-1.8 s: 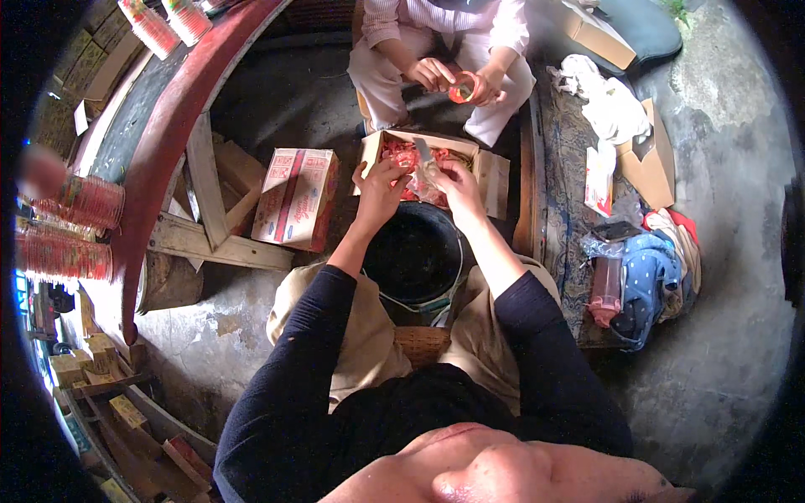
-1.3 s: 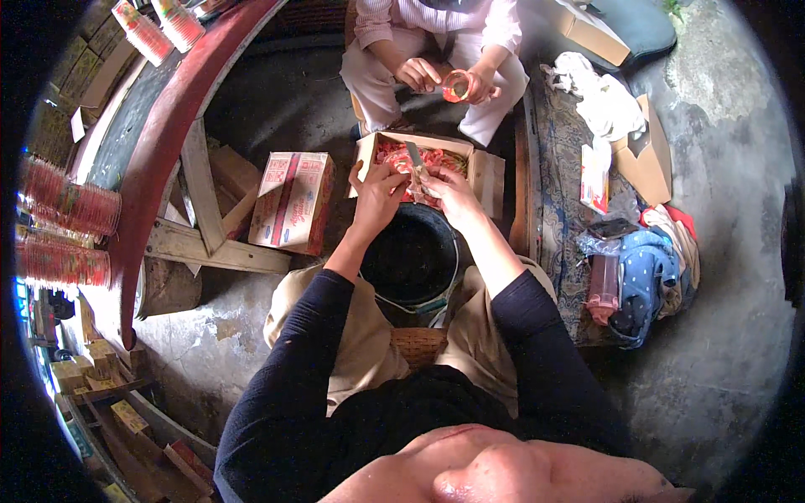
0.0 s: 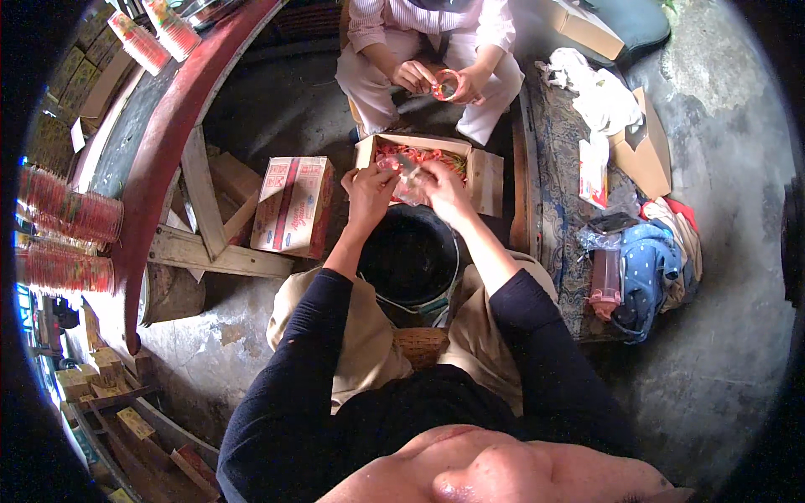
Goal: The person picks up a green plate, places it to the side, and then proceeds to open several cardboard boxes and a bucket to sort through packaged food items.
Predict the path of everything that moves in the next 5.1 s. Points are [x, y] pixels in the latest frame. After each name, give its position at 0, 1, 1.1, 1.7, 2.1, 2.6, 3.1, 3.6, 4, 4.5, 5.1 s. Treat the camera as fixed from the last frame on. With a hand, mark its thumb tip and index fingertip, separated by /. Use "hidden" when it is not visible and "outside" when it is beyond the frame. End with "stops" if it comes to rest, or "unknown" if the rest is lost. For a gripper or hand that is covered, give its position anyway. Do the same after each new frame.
small metal knife: [407, 166] [410, 160] [410, 160] [400, 178] [425, 156] [414, 167] [404, 174] [405, 178] [408, 179] [419, 163] [412, 177]
right hand: [419, 175]/[417, 171] [419, 175]/[415, 175] [419, 175]/[415, 175] [408, 188]/[408, 186] [439, 172]/[440, 158] [424, 176]/[428, 167] [417, 187]/[422, 181] [421, 186]/[425, 180] [417, 188]/[421, 181] [427, 173]/[431, 169] [423, 184]/[428, 180]

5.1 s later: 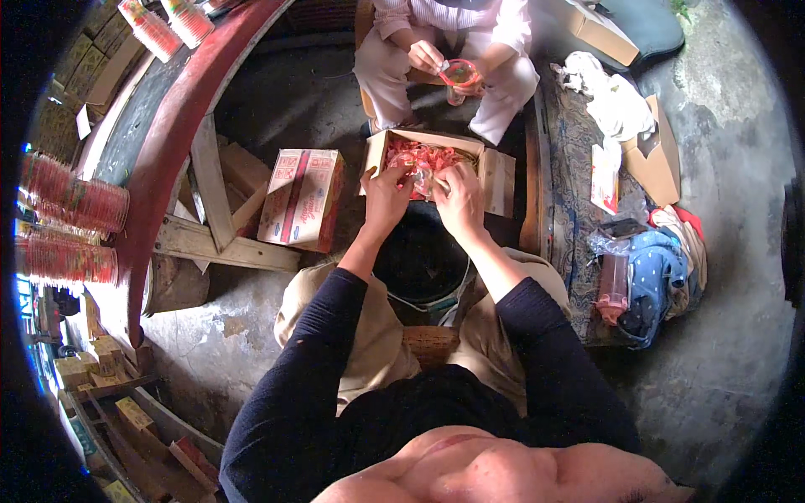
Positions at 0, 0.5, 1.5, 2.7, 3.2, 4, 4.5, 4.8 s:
small metal knife: [428, 175] [437, 155] [444, 158] [449, 149] [432, 164] [434, 169] [426, 173] [421, 170]
clear printed plastic cup with red rim: [421, 185] [423, 179] [428, 178] [438, 172] [428, 179] [429, 181] [424, 183] [424, 186]
left hand: [411, 178]/[410, 169] [411, 173]/[407, 165] [416, 184]/[418, 178] [424, 168]/[421, 161] [419, 165]/[417, 161] [419, 178]/[416, 165] stops
right hand: [439, 182]/[444, 178] [447, 173]/[454, 169] [443, 177]/[439, 176] [462, 161]/[465, 155] [447, 171]/[448, 164] [443, 175]/[445, 169] [437, 180]/[439, 171] [437, 179]/[435, 170]

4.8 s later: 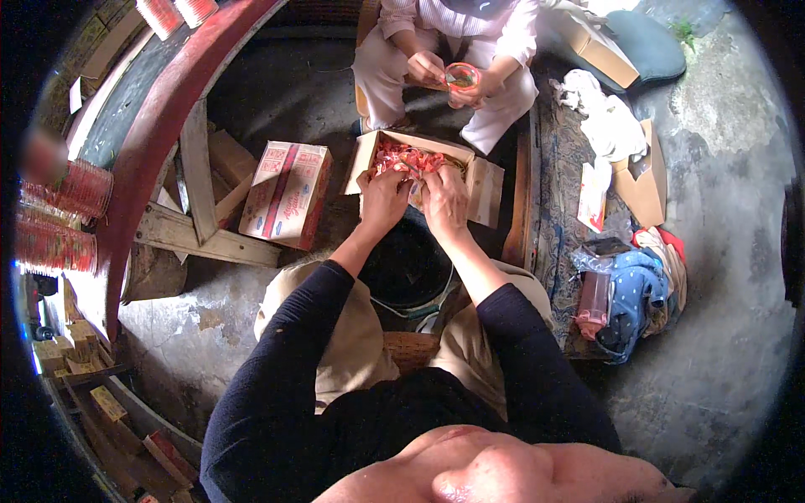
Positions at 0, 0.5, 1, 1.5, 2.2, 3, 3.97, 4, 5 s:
small metal knife: [414, 176] [421, 175] [431, 175] [425, 174] [413, 175] [420, 181] [436, 161] [434, 161] [429, 182]
left hand: [409, 182]/[407, 180] [412, 189]/[415, 180] [425, 193]/[427, 185] [408, 181]/[408, 170] [406, 182]/[405, 184] [410, 184]/[411, 180] [412, 188]/[417, 180] [412, 188]/[417, 181] [414, 186]/[411, 183]

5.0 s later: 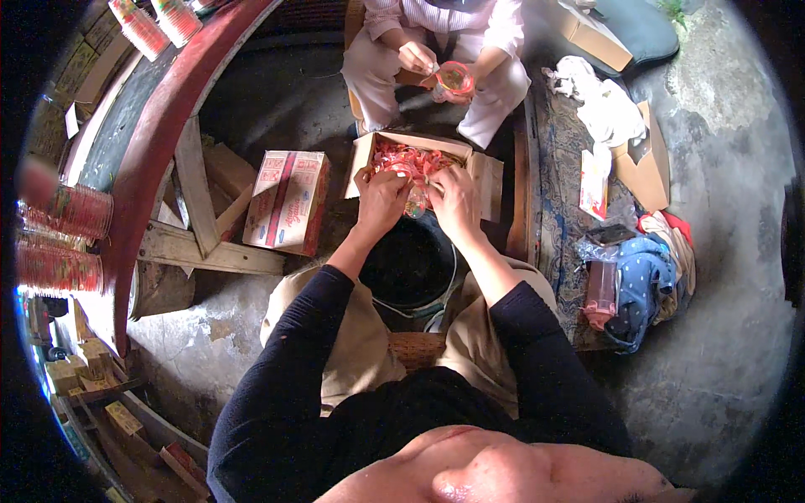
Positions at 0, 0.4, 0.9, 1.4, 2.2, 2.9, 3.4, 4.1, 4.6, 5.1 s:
small metal knife: [424, 181] [414, 181] [423, 174] [418, 181] [436, 162] [427, 169] [428, 174] [455, 176] [422, 194] [417, 207]
clear printed plastic cup with red rim: [415, 196] [413, 201] [417, 198] [413, 198] [418, 185] [402, 156] [402, 153] [424, 211] [425, 229] [417, 233]
left hand: [410, 186]/[407, 183] [407, 183]/[405, 184] [413, 186]/[412, 184] [410, 183]/[408, 179] [406, 179]/[404, 172] [376, 158]/[379, 153] [381, 156]/[382, 152] [399, 195]/[406, 192] [402, 214]/[401, 208] [403, 215]/[397, 210]
right hand: [433, 189]/[436, 182] [428, 192]/[429, 183] [431, 180]/[436, 175] [429, 186]/[431, 177] [449, 175]/[452, 169] [437, 183]/[444, 175] [440, 186]/[444, 181] [468, 187]/[468, 182] [436, 203]/[440, 196] [430, 217]/[433, 209]

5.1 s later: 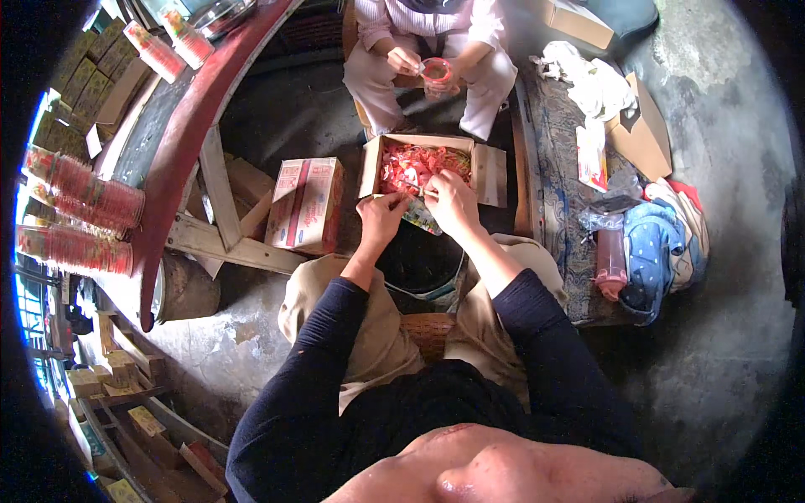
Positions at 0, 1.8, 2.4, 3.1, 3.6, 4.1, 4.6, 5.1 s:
small metal knife: [418, 190] [417, 192] [433, 162] [444, 138] [435, 157] [426, 164] [418, 169] [414, 170]
clear printed plastic cup with red rim: [421, 215] [417, 220] [420, 188] [412, 174] [398, 170] [398, 176] [390, 197] [387, 199]
left hand: [407, 199]/[402, 197] [409, 204]/[409, 201] [413, 200]/[419, 196] [418, 192]/[401, 164] [405, 185]/[389, 159] [413, 188]/[391, 159] [410, 196]/[402, 175] [407, 194]/[406, 185]
right hand: [431, 198]/[433, 191] [426, 194]/[426, 189] [435, 181]/[441, 179] [443, 155]/[446, 153] [449, 165]/[451, 157] [441, 167]/[436, 160] [442, 168]/[435, 164] [441, 171]/[434, 166]

